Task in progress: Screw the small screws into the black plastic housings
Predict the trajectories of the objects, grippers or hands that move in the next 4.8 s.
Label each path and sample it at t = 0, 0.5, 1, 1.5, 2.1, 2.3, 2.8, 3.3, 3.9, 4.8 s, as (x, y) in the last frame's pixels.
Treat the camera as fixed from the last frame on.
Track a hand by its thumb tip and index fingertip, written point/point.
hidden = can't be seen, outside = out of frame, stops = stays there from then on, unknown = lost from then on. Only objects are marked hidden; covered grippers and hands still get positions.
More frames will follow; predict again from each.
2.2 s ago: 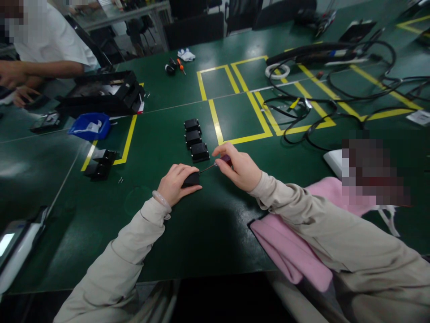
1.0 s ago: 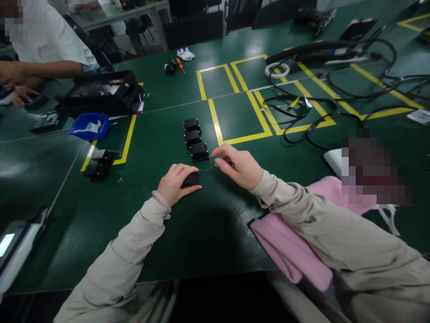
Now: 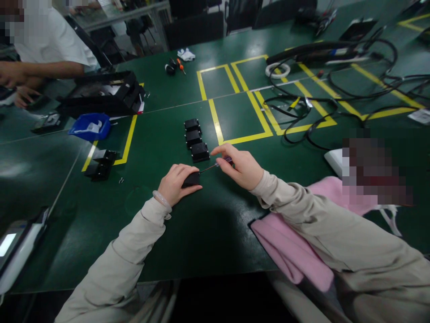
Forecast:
right hand: (217, 160)/(211, 155) (216, 160)/(215, 160) (219, 159)/(214, 154) (217, 159)/(215, 160) (217, 164)/(211, 157) (215, 165)/(212, 162) (218, 161)/(211, 156) (215, 163)/(213, 164) (217, 162)/(211, 155) (214, 165)/(212, 163)

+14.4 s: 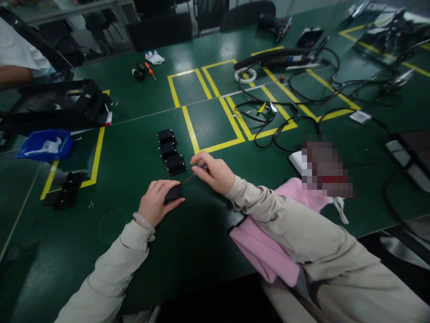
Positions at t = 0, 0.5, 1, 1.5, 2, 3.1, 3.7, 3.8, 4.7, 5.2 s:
left hand: (183, 197)/(179, 183) (183, 196)/(179, 182) (182, 195)/(178, 183) (182, 195)/(177, 182) (183, 194)/(177, 181) (182, 192)/(177, 180) (185, 191)/(180, 178) stops

